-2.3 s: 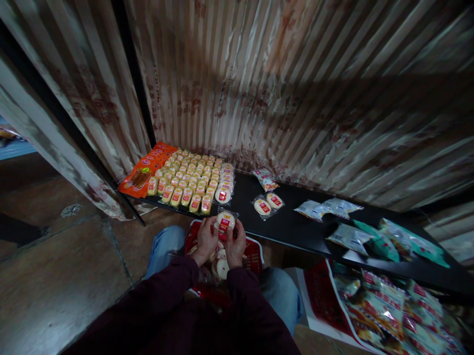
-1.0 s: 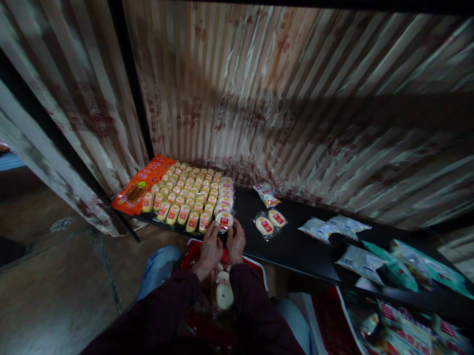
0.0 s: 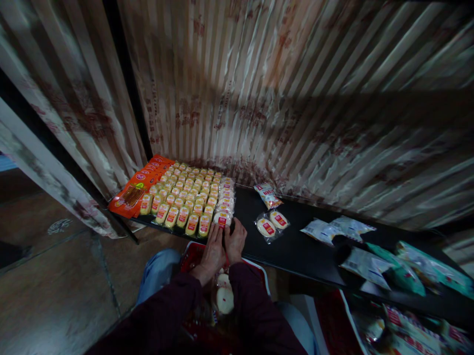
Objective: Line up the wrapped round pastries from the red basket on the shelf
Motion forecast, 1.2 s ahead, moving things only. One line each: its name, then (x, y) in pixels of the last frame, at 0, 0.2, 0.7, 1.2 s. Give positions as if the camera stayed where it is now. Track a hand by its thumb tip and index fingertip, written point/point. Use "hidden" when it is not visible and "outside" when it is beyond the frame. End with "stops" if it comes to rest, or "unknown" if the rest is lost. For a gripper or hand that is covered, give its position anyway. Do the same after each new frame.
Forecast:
right hand: (229, 226)/(233, 219) (228, 225)/(230, 219) (228, 226)/(231, 218) (228, 236)/(228, 225)

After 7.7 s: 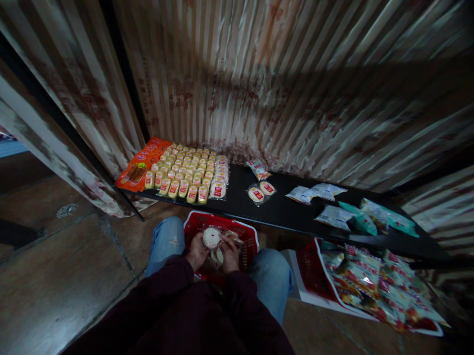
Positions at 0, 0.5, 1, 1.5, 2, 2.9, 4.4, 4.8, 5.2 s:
wrapped round white pastry with red label: (212, 238) (211, 238) (214, 235) (216, 233) (219, 232) (219, 215) (219, 196) stops
left hand: (206, 232)/(211, 231) (207, 233)/(210, 231) (209, 232)/(213, 234) (215, 239)/(214, 230) (216, 237)/(213, 231) (211, 218)/(211, 213) (213, 211)/(218, 199) (215, 213)/(223, 203) (214, 214)/(220, 205)

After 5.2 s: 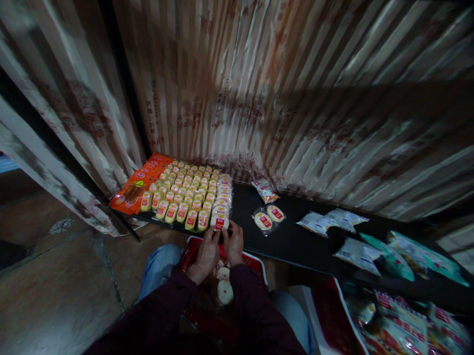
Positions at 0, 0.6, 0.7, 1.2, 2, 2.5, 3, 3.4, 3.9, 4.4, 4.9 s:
left hand: (214, 244)/(221, 233) (215, 242)/(223, 232) (214, 242)/(224, 232) (210, 241)/(216, 229) (204, 228)/(202, 213) (205, 225)/(201, 210) stops
right hand: (225, 228)/(228, 221) (225, 228)/(227, 222) (224, 228)/(226, 222) (224, 228)/(228, 220) (205, 211)/(207, 203) (210, 201)/(211, 194) (207, 201)/(209, 195) (210, 198)/(213, 191) (209, 192)/(211, 188) (214, 188)/(215, 185) (213, 185)/(213, 183)

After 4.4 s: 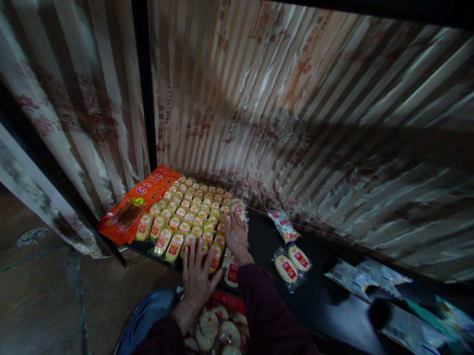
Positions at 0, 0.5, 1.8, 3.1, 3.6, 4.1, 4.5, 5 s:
left hand: (217, 266)/(213, 246) (216, 265)/(213, 245) (178, 251)/(174, 234) (190, 277)/(196, 258) (210, 304)/(225, 288) (217, 300)/(230, 280) (221, 299)/(229, 277) (222, 299)/(230, 279)
right hand: (228, 219)/(228, 213) (225, 213)/(224, 210) (195, 258)/(203, 240) (203, 262)/(208, 243) (234, 279)/(247, 263) (236, 275)/(248, 259) (236, 268)/(242, 252) (236, 277)/(245, 259)

